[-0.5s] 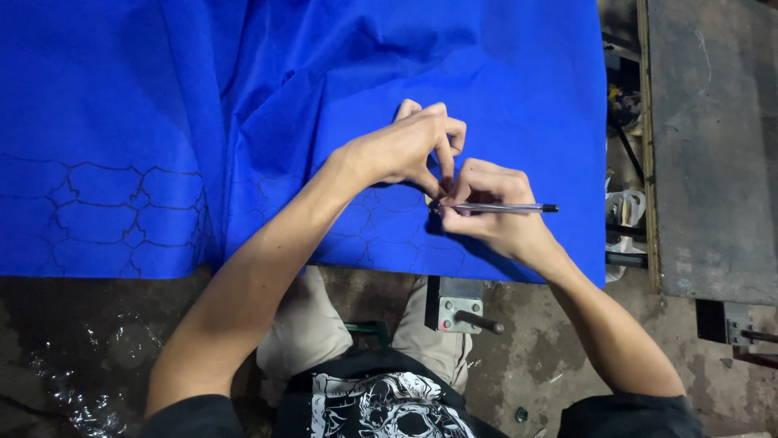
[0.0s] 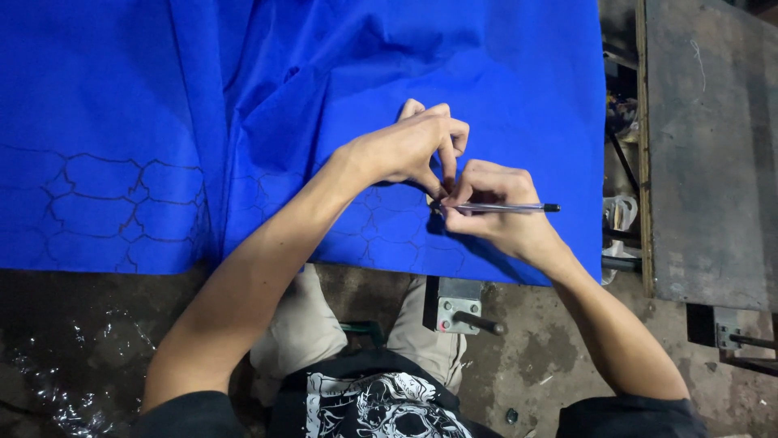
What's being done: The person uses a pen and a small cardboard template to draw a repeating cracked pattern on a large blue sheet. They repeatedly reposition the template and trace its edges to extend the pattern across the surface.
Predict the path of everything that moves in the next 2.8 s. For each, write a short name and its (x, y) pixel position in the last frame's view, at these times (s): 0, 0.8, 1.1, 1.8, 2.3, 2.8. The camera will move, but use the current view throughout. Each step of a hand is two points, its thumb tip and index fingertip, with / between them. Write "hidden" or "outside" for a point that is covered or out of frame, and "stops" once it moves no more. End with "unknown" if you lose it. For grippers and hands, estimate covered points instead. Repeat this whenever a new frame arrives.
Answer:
clear ballpoint pen with black end: (497, 207) (496, 198) (496, 201) (497, 204) (561, 202) (536, 176)
small cardboard template: (435, 201) (436, 201) (436, 200) (437, 200) (450, 205) (461, 202)
left hand: (451, 214)/(446, 180) (457, 211)/(449, 183) (448, 211)/(442, 186) (453, 210)/(450, 186) (471, 219)/(455, 196) (465, 229)/(467, 210)
right hand: (433, 207)/(458, 213) (431, 214)/(458, 211) (432, 212)/(456, 212) (434, 212)/(459, 215) (499, 180)/(516, 187) (479, 181)/(484, 172)

